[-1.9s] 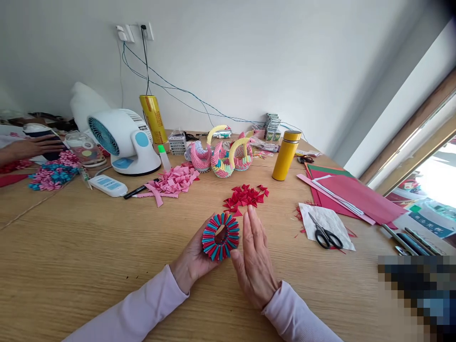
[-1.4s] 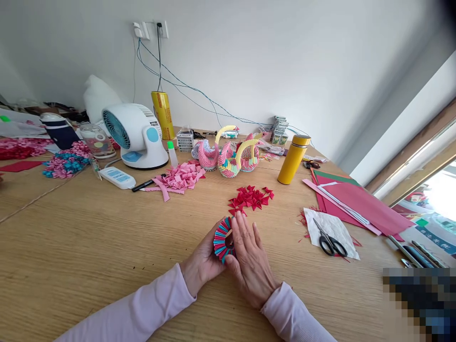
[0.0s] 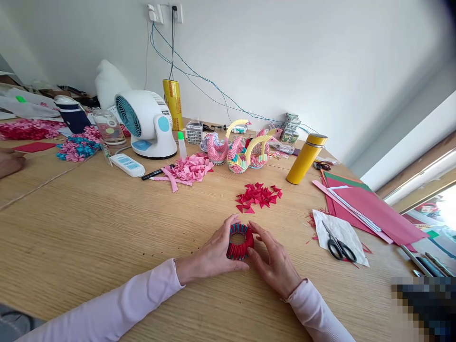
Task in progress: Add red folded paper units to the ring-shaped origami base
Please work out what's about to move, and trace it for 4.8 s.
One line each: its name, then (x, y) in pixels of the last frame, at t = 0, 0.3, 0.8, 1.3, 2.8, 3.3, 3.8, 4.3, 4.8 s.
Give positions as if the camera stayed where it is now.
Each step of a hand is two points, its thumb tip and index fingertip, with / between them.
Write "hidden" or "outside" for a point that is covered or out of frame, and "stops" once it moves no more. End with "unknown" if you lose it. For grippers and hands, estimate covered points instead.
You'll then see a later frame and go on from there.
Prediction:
red and blue origami ring: (239, 241) (238, 238) (239, 238) (239, 239) (247, 248) stops
left hand: (246, 267)/(239, 215) (241, 265)/(239, 216) (240, 266)/(237, 214) (240, 265)/(237, 215) (254, 248)/(260, 239) (252, 244)/(255, 240) (251, 245)/(254, 241) (256, 238)/(258, 243) (258, 242)/(256, 244)
right hand: (251, 249)/(250, 223) (252, 252)/(253, 221) (249, 256)/(256, 218) (249, 256)/(260, 216) (260, 211)/(257, 210) (260, 218)/(258, 220) (250, 211)/(250, 208) (242, 211)/(245, 205) (262, 217)/(261, 217)

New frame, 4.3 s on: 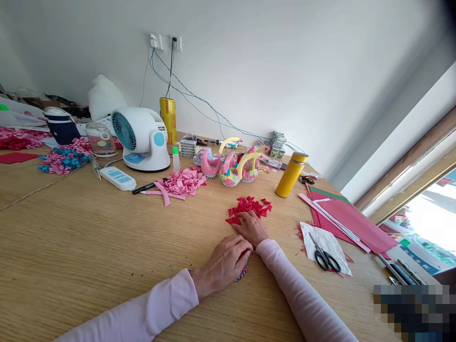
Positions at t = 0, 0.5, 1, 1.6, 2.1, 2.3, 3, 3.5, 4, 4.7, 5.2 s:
red and blue origami ring: (242, 269) (241, 266) (240, 259) (239, 263) (241, 257) stops
red folded paper unit: hidden (256, 231) (253, 242) (247, 242) (251, 241) (252, 243) (254, 244) (255, 245) (255, 245) (252, 247) (251, 246)
left hand: (250, 253)/(251, 257) (251, 256)/(250, 258) (249, 248)/(248, 246) (245, 243)/(246, 247) (246, 247)/(249, 244) (246, 246)/(250, 246) (246, 246)/(252, 244) (247, 246)/(252, 245) (246, 246)/(253, 244) (248, 244)/(249, 247) (248, 244)/(249, 247)
right hand: (236, 225)/(238, 219) (254, 230)/(254, 231) (255, 241)/(252, 238) (250, 242)/(248, 241) (253, 237)/(255, 237) (252, 238)/(255, 239) (252, 241)/(256, 241) (253, 242)/(257, 241) (254, 241)/(256, 242) (253, 244)/(256, 244) (254, 242)/(254, 245)

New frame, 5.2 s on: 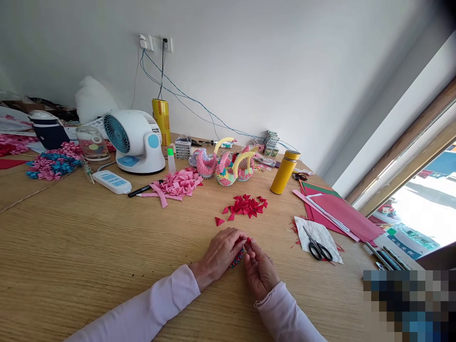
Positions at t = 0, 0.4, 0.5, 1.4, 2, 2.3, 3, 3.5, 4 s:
red and blue origami ring: (237, 254) (237, 253) (237, 253) (235, 247) (228, 248) stops
red folded paper unit: (248, 241) (250, 239) (250, 238) (254, 233) (236, 245) stops
left hand: (245, 240)/(246, 242) (244, 240)/(245, 242) (245, 240)/(245, 243) (250, 260)/(243, 231) (234, 263)/(233, 250) (233, 262)/(232, 253) (233, 262)/(228, 256) stops

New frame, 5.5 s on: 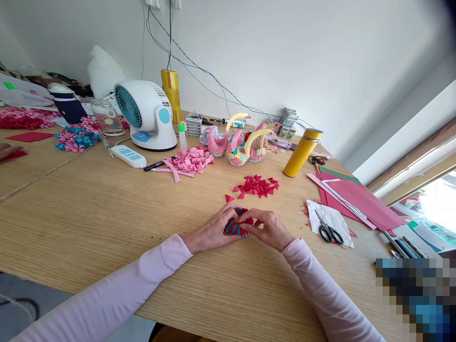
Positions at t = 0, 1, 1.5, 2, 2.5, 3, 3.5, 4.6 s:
red folded paper unit: hidden hidden hidden hidden hidden (279, 185) (259, 216) (260, 214)
left hand: (241, 237)/(241, 223) (242, 237)/(241, 224) (243, 237)/(241, 224) (247, 233)/(247, 207) (247, 217)/(253, 219) (254, 222)/(251, 223) (256, 216)/(257, 216) (254, 219)/(254, 217)
right hand: (241, 226)/(238, 224) (241, 230)/(236, 219) (241, 230)/(236, 216) (241, 229)/(240, 212) (283, 193)/(281, 191) (278, 184)/(279, 186) (258, 218)/(258, 218) (263, 212)/(263, 210)

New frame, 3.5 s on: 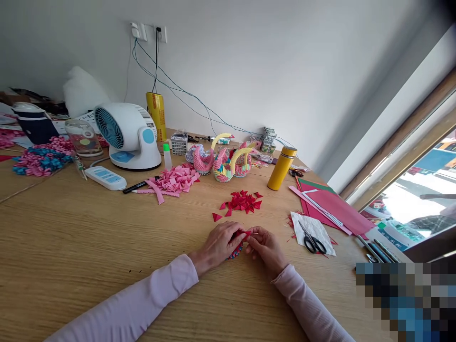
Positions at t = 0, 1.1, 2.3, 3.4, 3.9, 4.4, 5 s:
right hand: (246, 236)/(247, 235) (251, 229)/(251, 226) (246, 231)/(245, 229) (252, 236)/(252, 230) stops

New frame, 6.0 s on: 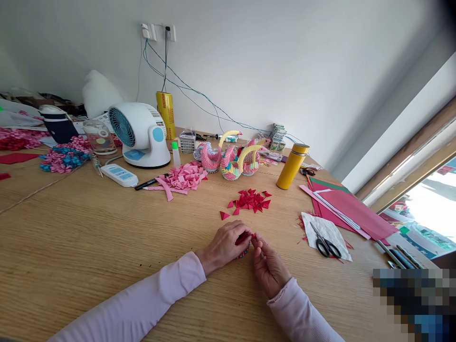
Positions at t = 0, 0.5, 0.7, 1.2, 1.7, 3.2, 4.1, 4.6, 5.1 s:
red and blue origami ring: (243, 245) (243, 246) (243, 246) (243, 243) (236, 244) (238, 237) stops
red folded paper unit: (254, 237) (255, 236) (253, 237) (256, 234) (245, 235) (237, 238) (239, 235) stops
left hand: (250, 237)/(251, 237) (252, 237)/(252, 237) (251, 237)/(251, 238) (252, 242)/(250, 231) (242, 261)/(237, 233) (237, 249)/(238, 241) (239, 249)/(239, 232) (238, 244)/(239, 239) (237, 244)/(239, 238)
right hand: (256, 238)/(260, 234) (255, 238)/(259, 236) (255, 239)/(259, 237) (258, 231)/(260, 232) (244, 239)/(243, 236) (237, 243)/(234, 241) (239, 238)/(236, 240) stops

